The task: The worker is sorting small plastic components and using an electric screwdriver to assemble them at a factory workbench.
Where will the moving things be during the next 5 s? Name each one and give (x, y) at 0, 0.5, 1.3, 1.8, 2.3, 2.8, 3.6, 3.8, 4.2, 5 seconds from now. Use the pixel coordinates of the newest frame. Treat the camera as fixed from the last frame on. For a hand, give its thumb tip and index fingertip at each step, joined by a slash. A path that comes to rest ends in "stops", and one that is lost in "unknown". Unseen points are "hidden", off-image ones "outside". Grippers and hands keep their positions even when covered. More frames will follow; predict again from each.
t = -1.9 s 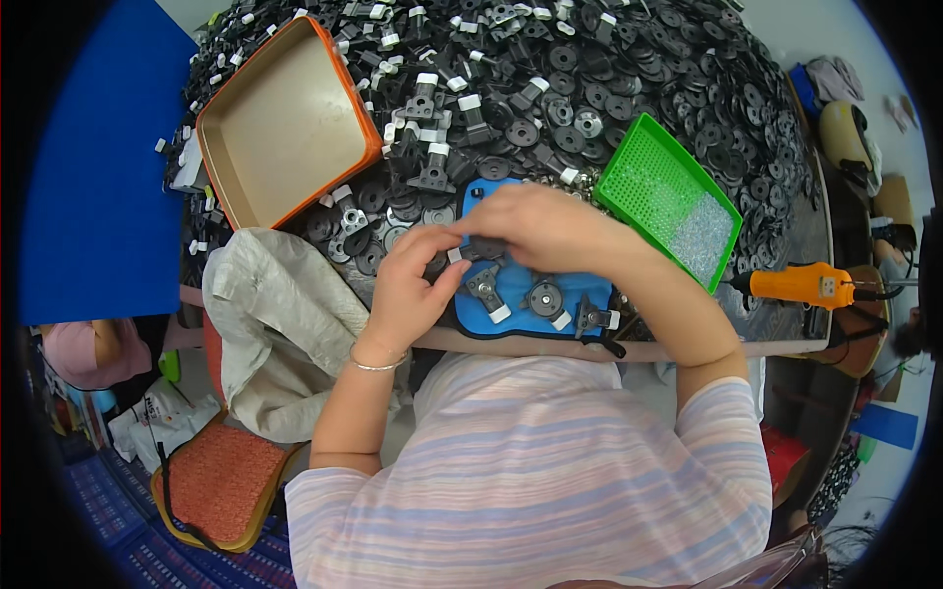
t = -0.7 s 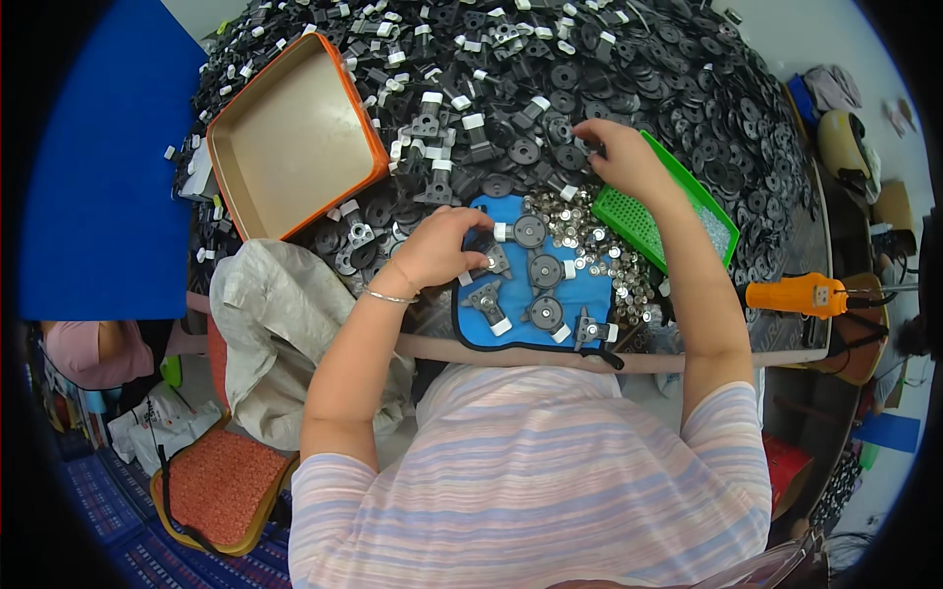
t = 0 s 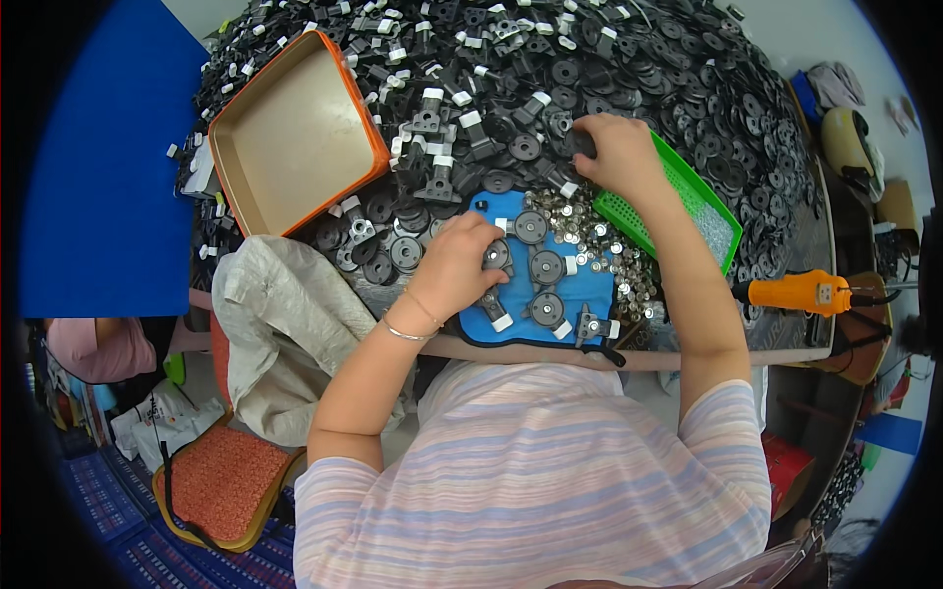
black plastic disc: (582, 146) (572, 177) (552, 236) (496, 284) (484, 293) stops
left hand: (498, 279)/(500, 237) (500, 276)/(493, 237) (497, 271)/(501, 234) (459, 293)/(457, 265) (465, 306)/(464, 283) (466, 306)/(465, 283) (467, 305)/(467, 290) (468, 304)/(466, 291) (464, 301)/(465, 287) (456, 293)/(453, 276)
right hand: (583, 159)/(579, 128) (578, 200)/(573, 154) (551, 255)/(546, 211) (491, 300)/(497, 264) (498, 314)/(482, 275) (498, 321)/(495, 275) (496, 320)/(492, 285) (497, 322)/(491, 286) (497, 320)/(494, 282) (593, 202)/(589, 188)

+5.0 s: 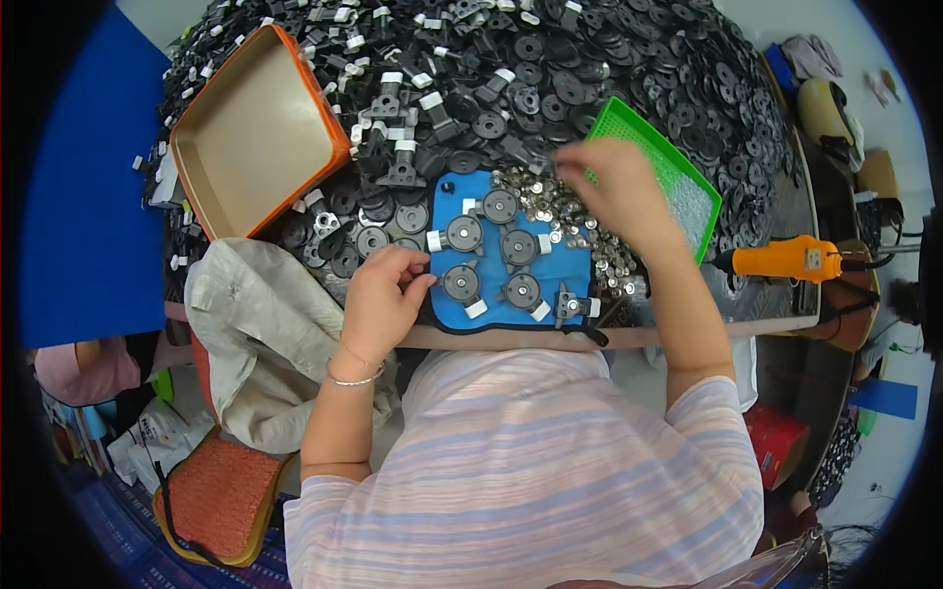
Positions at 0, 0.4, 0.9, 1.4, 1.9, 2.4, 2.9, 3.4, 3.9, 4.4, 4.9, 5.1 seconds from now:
orange electric screwdriver: (785, 259) (785, 259) (785, 259) (785, 259) (785, 259) (785, 259) (785, 259) (794, 250) (736, 209) (739, 206) (729, 301) (722, 304)
black plastic disc: (566, 165) (573, 305) (574, 305) (572, 307) (570, 308) (577, 291) stops
left hand: (428, 281)/(425, 263) (483, 287)/(478, 267) (485, 296)/(479, 278) (527, 315)/(526, 291) (541, 326)/(555, 295) (539, 318)/(554, 285) (569, 309)/(579, 269) stops
right hand: (566, 178)/(561, 164) (579, 330)/(574, 311) (567, 330)/(576, 287) (558, 331)/(572, 290) (557, 334)/(571, 291) (564, 316)/(574, 276) (752, 276)/(811, 285) (762, 221)/(787, 204) (697, 188)/(711, 179) (699, 185)/(712, 176) (669, 307)/(677, 274) (657, 308)/(667, 280)

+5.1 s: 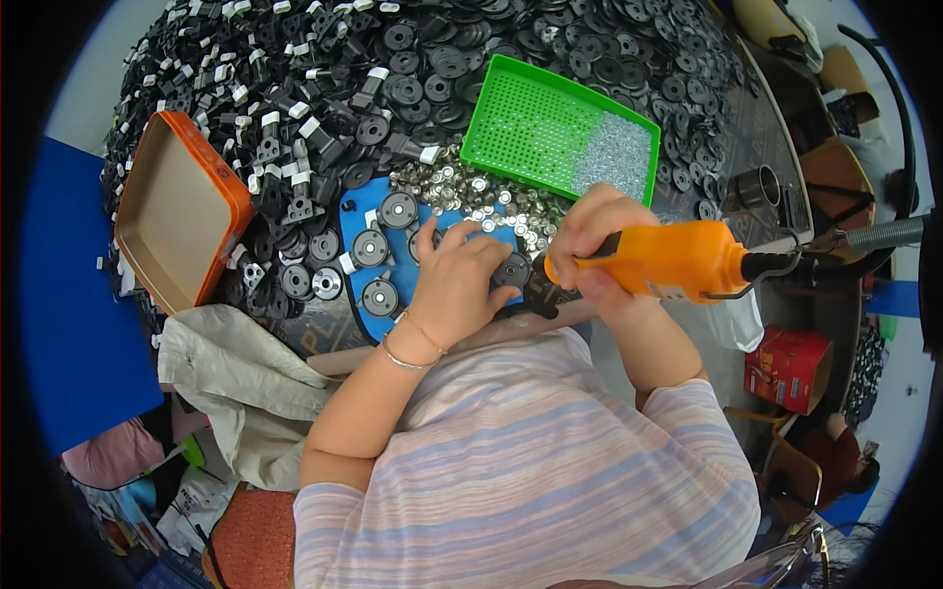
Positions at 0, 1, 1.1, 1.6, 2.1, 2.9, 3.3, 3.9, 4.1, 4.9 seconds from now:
orange electric screwdriver: (653, 261) (694, 160) (671, 150) (659, 143) (700, 201) (631, 251) (681, 251) (692, 272) (692, 279) (609, 261)
left hand: (510, 295)/(509, 255) (510, 295)/(508, 257) (510, 296)/(507, 256) (509, 297)/(507, 257) (510, 299)/(509, 258) (509, 294)/(510, 259) (517, 290)/(518, 256) (512, 277)/(505, 275) (515, 278)/(507, 275) (510, 289)/(508, 259)
right hand: (565, 285)/(575, 246) (623, 152)/(640, 128) (607, 141)/(627, 123) (598, 139)/(606, 119) (639, 205)/(635, 171) (538, 287)/(545, 248) (639, 285)/(623, 234) (654, 303)/(641, 250) (649, 308)/(640, 256) (512, 288)/(517, 257)

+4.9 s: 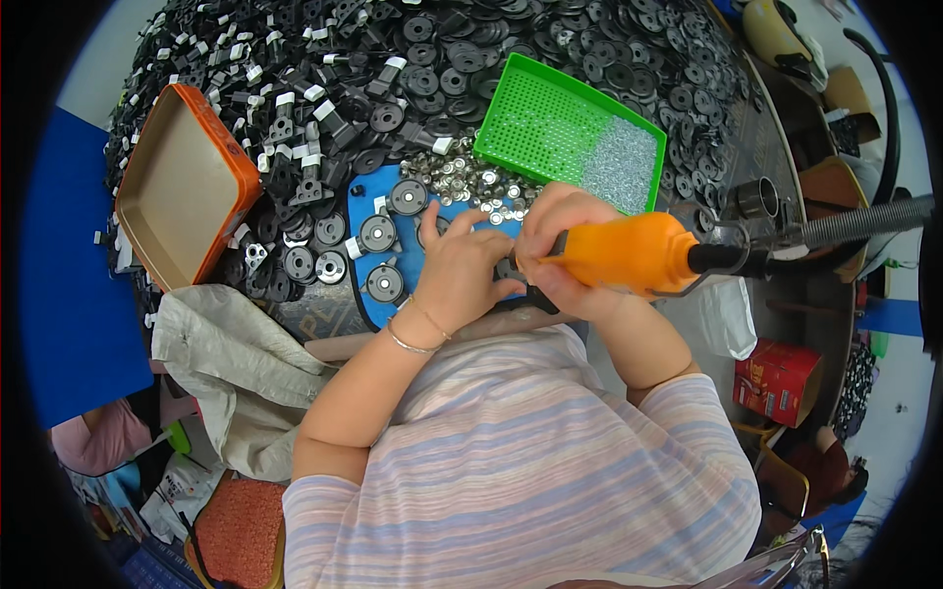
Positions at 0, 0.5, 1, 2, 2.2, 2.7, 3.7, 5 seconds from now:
orange electric screwdriver: (619, 253) (700, 163) (672, 148) (646, 267) (631, 273) (723, 226) (695, 146) (513, 182)
black plastic disc: (510, 269) (520, 260) stops
left hand: (513, 283)/(513, 254) (525, 285)/(513, 244) (524, 285)/(519, 239) (519, 279)/(520, 240) (521, 273)/(521, 242) (527, 286)/(524, 243) (521, 286)/(512, 224) (435, 253)/(441, 216)
right hand: (525, 275)/(531, 245) (635, 152)/(654, 134) (613, 137)/(629, 126) (553, 289)/(564, 259) (536, 288)/(551, 267) (682, 275)/(661, 222) (641, 136)/(651, 118) (429, 233)/(433, 210)

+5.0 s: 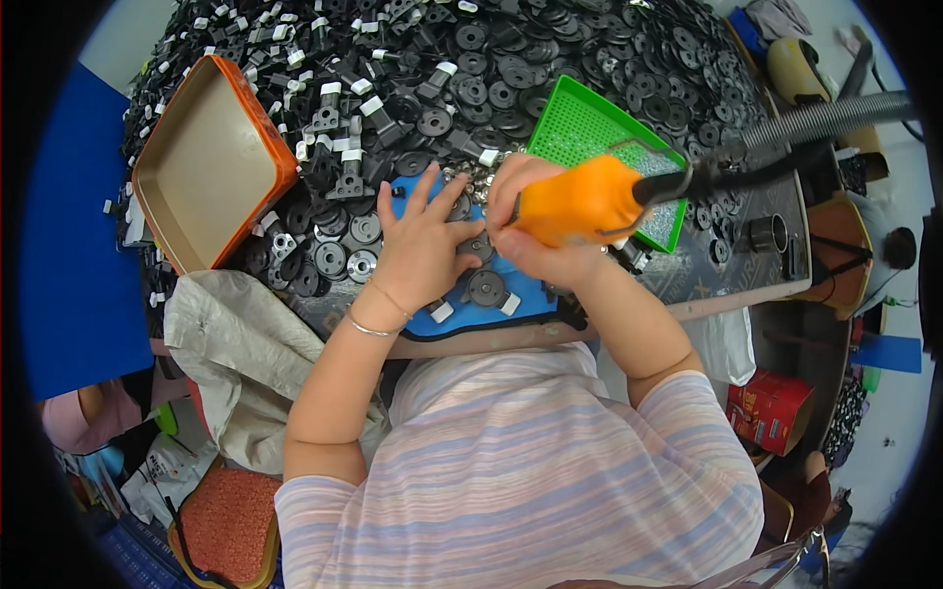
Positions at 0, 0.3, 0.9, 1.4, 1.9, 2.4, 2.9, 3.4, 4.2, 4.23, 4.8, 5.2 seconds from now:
orange electric screwdriver: (572, 205) (706, 179) (685, 154) (677, 155) (672, 221) (604, 217) (735, 186) (698, 166) (636, 232) (632, 231) (587, 239) (732, 203)
black disc on white-tipped bracket: (476, 247) (476, 246) (497, 237) (518, 241) (519, 245) (519, 246) (518, 246) (516, 246) (509, 246) (507, 246) (512, 247) (515, 247)
left hand: (468, 261)/(477, 226) (467, 265)/(477, 230) (474, 257)/(489, 220) (486, 258)/(510, 223) (499, 267)/(522, 230) (506, 261)/(520, 228) (501, 270)/(520, 236) (495, 274)/(517, 234) (499, 264)/(518, 231) (500, 264)/(517, 231) (516, 250)/(524, 233) (499, 269)/(520, 237)
right hand: (486, 244)/(493, 222) (657, 208)/(642, 162) (633, 148)/(642, 131) (621, 152)/(635, 136) (586, 240)/(592, 204) (524, 237)/(537, 223) (688, 196)/(684, 163) (646, 161)/(656, 143) (546, 257)/(561, 234) (542, 256)/(556, 236) (519, 270)/(524, 251) (707, 241)/(686, 200)

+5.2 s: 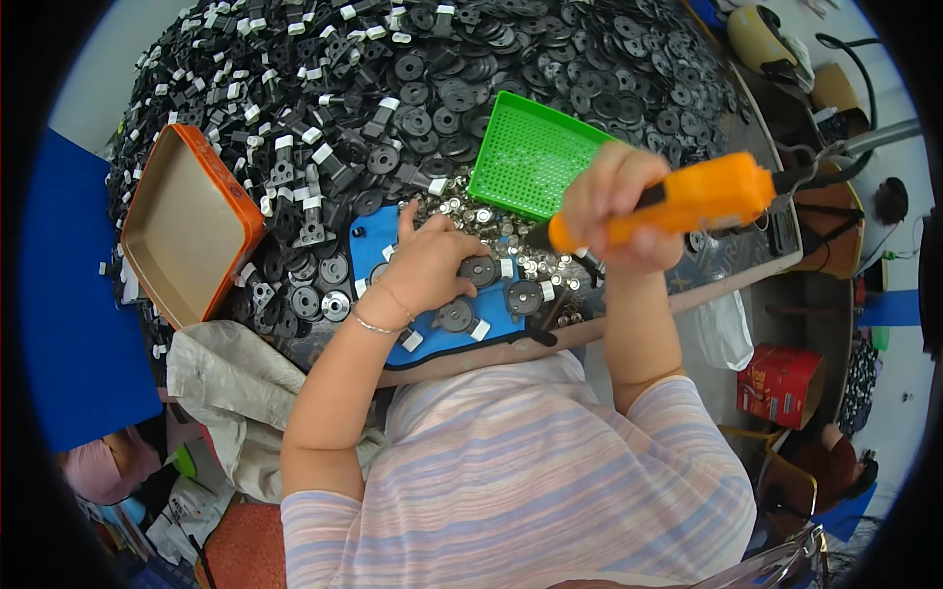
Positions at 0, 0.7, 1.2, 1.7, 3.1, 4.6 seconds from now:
orange electric screwdriver: (672, 202) (656, 159) (647, 154) (603, 285) (662, 167) (694, 220)
left hand: (468, 292)/(483, 258) (474, 287)/(492, 241) (452, 313)/(454, 264) (455, 340)/(460, 292) (458, 335)/(459, 294) (511, 252)/(506, 247)
right hand: (646, 248)/(620, 207) (601, 157)/(616, 141) (594, 154)/(605, 138) (538, 336)/(534, 295) (605, 159)/(618, 143) (670, 242)/(658, 205)

